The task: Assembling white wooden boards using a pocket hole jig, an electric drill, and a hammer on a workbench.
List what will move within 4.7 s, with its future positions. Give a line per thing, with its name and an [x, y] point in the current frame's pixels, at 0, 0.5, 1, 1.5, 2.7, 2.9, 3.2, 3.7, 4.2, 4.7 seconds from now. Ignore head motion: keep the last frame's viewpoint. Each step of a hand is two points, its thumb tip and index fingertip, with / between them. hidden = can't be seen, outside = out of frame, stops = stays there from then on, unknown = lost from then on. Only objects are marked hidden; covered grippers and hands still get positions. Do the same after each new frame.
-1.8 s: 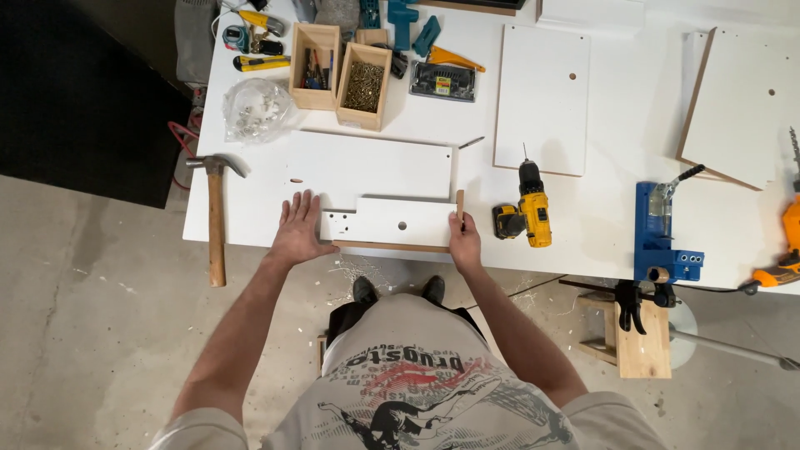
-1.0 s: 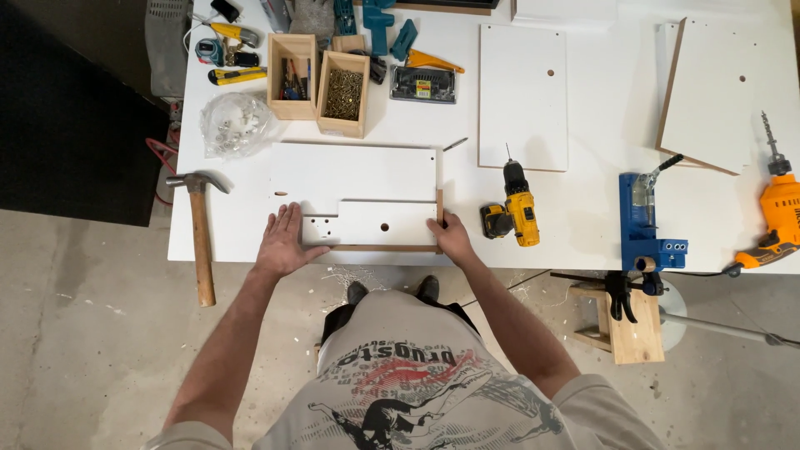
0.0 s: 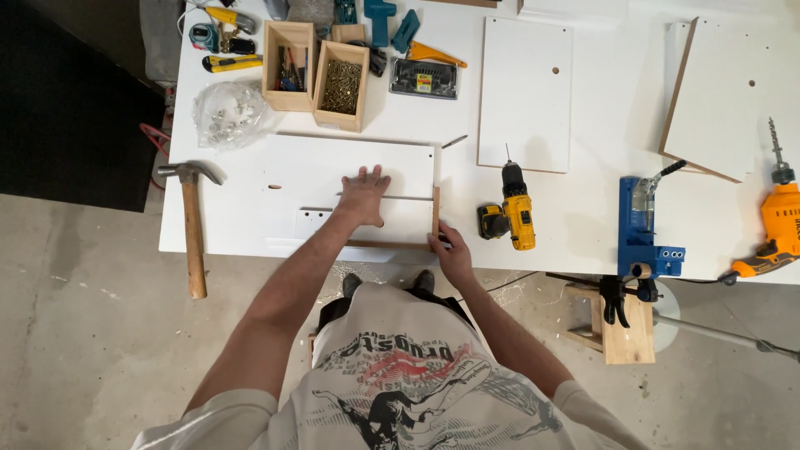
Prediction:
yellow and black cordless drill: [516, 215] [516, 215] [520, 216] [518, 214] [472, 188] [375, 176] [305, 186] stops
thin drill bit: [508, 151] [508, 151] [509, 153] [506, 152] [417, 156] [324, 179] hidden hidden hidden hidden
right hand: [432, 237]/[438, 220] [445, 239]/[447, 231] [483, 231]/[516, 215] [491, 217]/[510, 213] [454, 198]/[465, 208] [381, 189]/[397, 178] [335, 186]/[347, 188] [326, 182]/[340, 180] stops

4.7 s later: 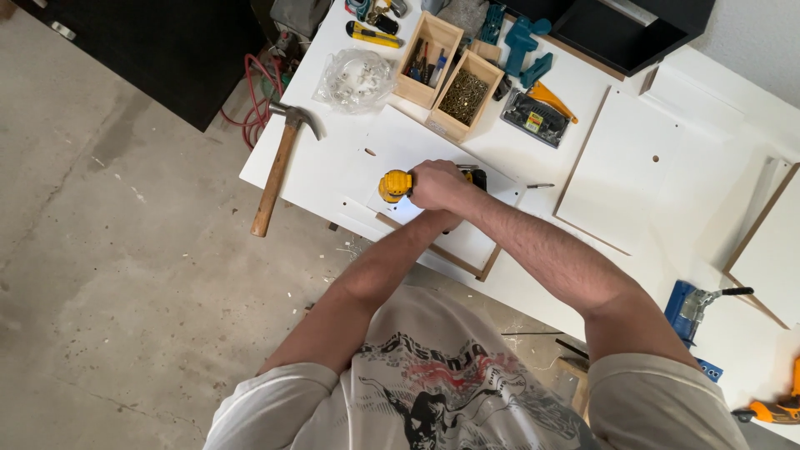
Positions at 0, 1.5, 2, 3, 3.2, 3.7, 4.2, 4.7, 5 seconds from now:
yellow and black cordless drill: [398, 185] [584, 270] [592, 282] stops
white drilling template with wooden edges: hidden [427, 234] [424, 227] [430, 288] [430, 258] [434, 195] [631, 138] [636, 151] [636, 148]
thin drill bit: hidden [571, 196] [587, 213] [595, 217] stops
right hand: [418, 187]/[424, 195] [559, 260]/[563, 257] [564, 267]/[570, 264] [496, 287]/[490, 281] [497, 273]/[490, 270] [497, 265]/[494, 249] [608, 209]/[629, 210] [622, 193]/[637, 195] [638, 195]/[639, 202]

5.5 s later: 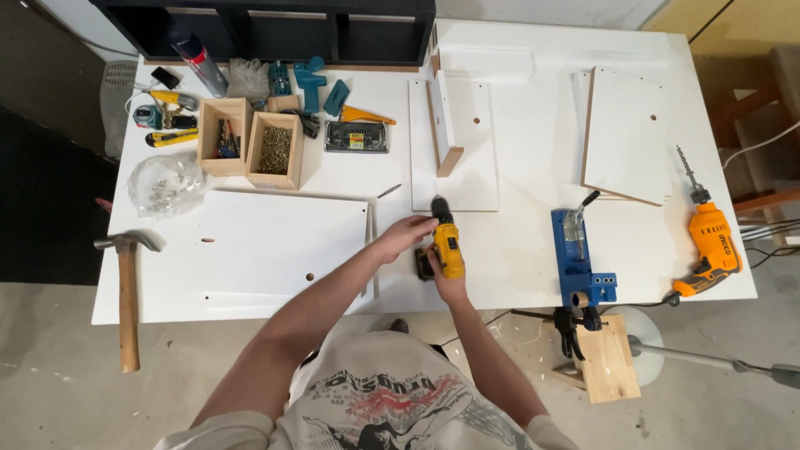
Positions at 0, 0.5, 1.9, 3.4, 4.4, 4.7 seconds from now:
yellow and black cordless drill: [446, 245] [418, 256] [465, 284] [401, 285] stops
thin drill bit: [421, 190] [387, 190] [345, 171] stops
metal screwdriver bit: [389, 191] [389, 191] [396, 180] [344, 228] [327, 252] [324, 251]
left hand: [442, 218]/[431, 220] [418, 196]/[410, 210] [400, 191]/[397, 187] [307, 196]/[333, 209] [281, 252]/[353, 229] [295, 265]/[363, 228]
right hand: [428, 250]/[430, 245] [426, 232]/[424, 239] [440, 286]/[453, 278] [371, 278]/[365, 291] [376, 279]/[371, 283] [378, 282]/[379, 293]

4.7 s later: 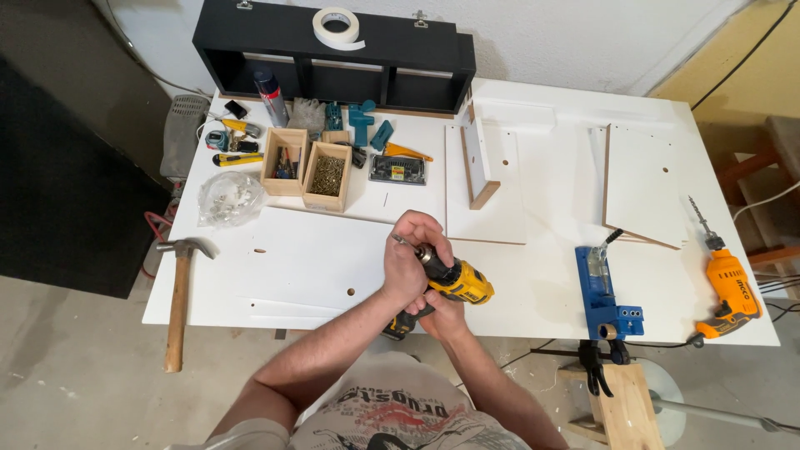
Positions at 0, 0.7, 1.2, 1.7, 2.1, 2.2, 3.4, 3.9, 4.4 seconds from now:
yellow and black cordless drill: [459, 281] [443, 272] [475, 261] [456, 274] [451, 267] [459, 261] [464, 265] stops
metal screwdriver bit: [406, 244] [440, 251] [412, 223] [420, 215] [425, 210] [427, 209] [441, 215] stops
small brass screw: hidden hidden hidden hidden hidden hidden hidden [329, 192] [319, 243]
left hand: [389, 249]/[437, 229] [468, 266]/[470, 243] [444, 262]/[451, 206] [418, 252]/[422, 245] [420, 236]/[426, 214] [391, 210]/[389, 194] [324, 186]/[324, 193] [327, 185]/[324, 180] [318, 237]/[317, 233]
right hand: [426, 292]/[425, 303] [446, 278]/[429, 290] [444, 267]/[442, 277] [445, 270]/[450, 250] [441, 266]/[449, 255] [443, 264]/[452, 256] [454, 250]/[457, 256] [417, 298]/[420, 299] [321, 239]/[320, 236]

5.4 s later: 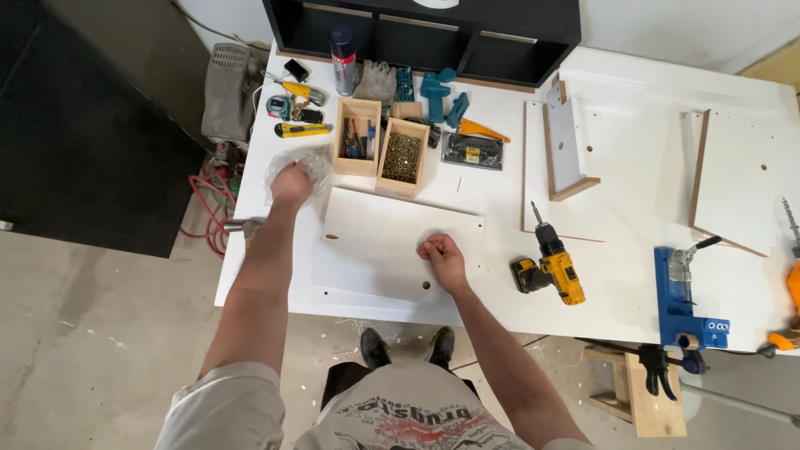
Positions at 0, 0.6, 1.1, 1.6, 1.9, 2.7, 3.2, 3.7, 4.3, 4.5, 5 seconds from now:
yellow and black cordless drill: [559, 269] [559, 269] [559, 269] [559, 269] [559, 269] [559, 269] [559, 269] [556, 267] [539, 279] [537, 281] [498, 270]
metal screwdriver bit: [536, 212] [536, 212] [536, 212] [536, 212] [536, 212] [536, 212] [536, 212] [532, 210] [452, 262] [447, 269] [431, 287]
small brass screw: [422, 251] [420, 250] [417, 250] [423, 252] [435, 257] [503, 276] [492, 279] [467, 261] [443, 265] [434, 267] [417, 284]
small white plastic fitting: hidden hidden hidden [331, 189] [416, 246] [478, 266] [493, 277] [467, 258] [441, 264] [432, 267] [415, 285]
left hand: [306, 172]/[305, 170] [308, 168]/[304, 174] [302, 174]/[301, 182] [328, 192]/[328, 184] [415, 254]/[413, 241] [477, 270]/[482, 260] [493, 284]/[495, 274] [461, 263]/[462, 255] [437, 268]/[437, 259] [428, 271]/[428, 261] [420, 292]/[421, 279]
right hand: [428, 243]/[427, 240] [426, 242]/[425, 238] [423, 241]/[423, 238] [427, 243]/[425, 240] [440, 253]/[439, 246] [503, 281]/[504, 277] [493, 300]/[495, 285] [540, 263]/[550, 262] [521, 298]/[534, 315] [520, 301]/[534, 316] [505, 305]/[509, 292]

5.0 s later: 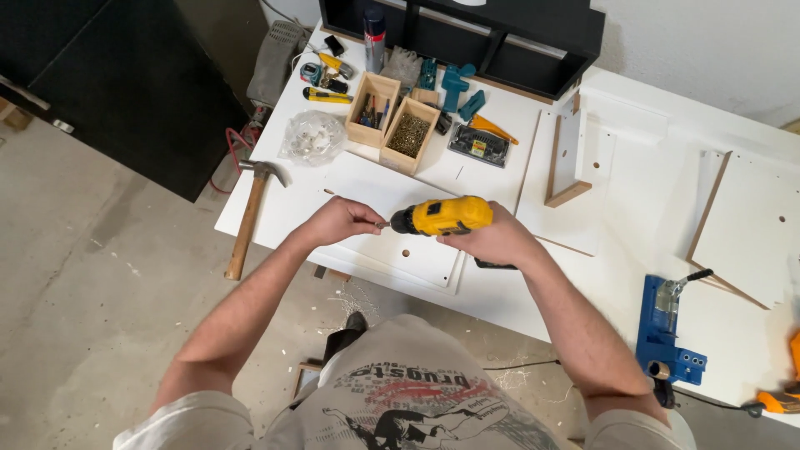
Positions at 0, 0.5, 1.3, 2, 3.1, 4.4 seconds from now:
yellow and black cordless drill: [446, 216] [359, 194] [353, 203] [356, 207] stops
left hand: [380, 234]/[384, 223] [350, 224]/[351, 223] [346, 228]/[350, 227] [357, 235]/[353, 226] stops
right hand: [437, 237]/[448, 233] [368, 211]/[381, 211] [367, 216]/[373, 215] [369, 219]/[375, 221] [374, 215]/[377, 219] [377, 215]/[379, 219]

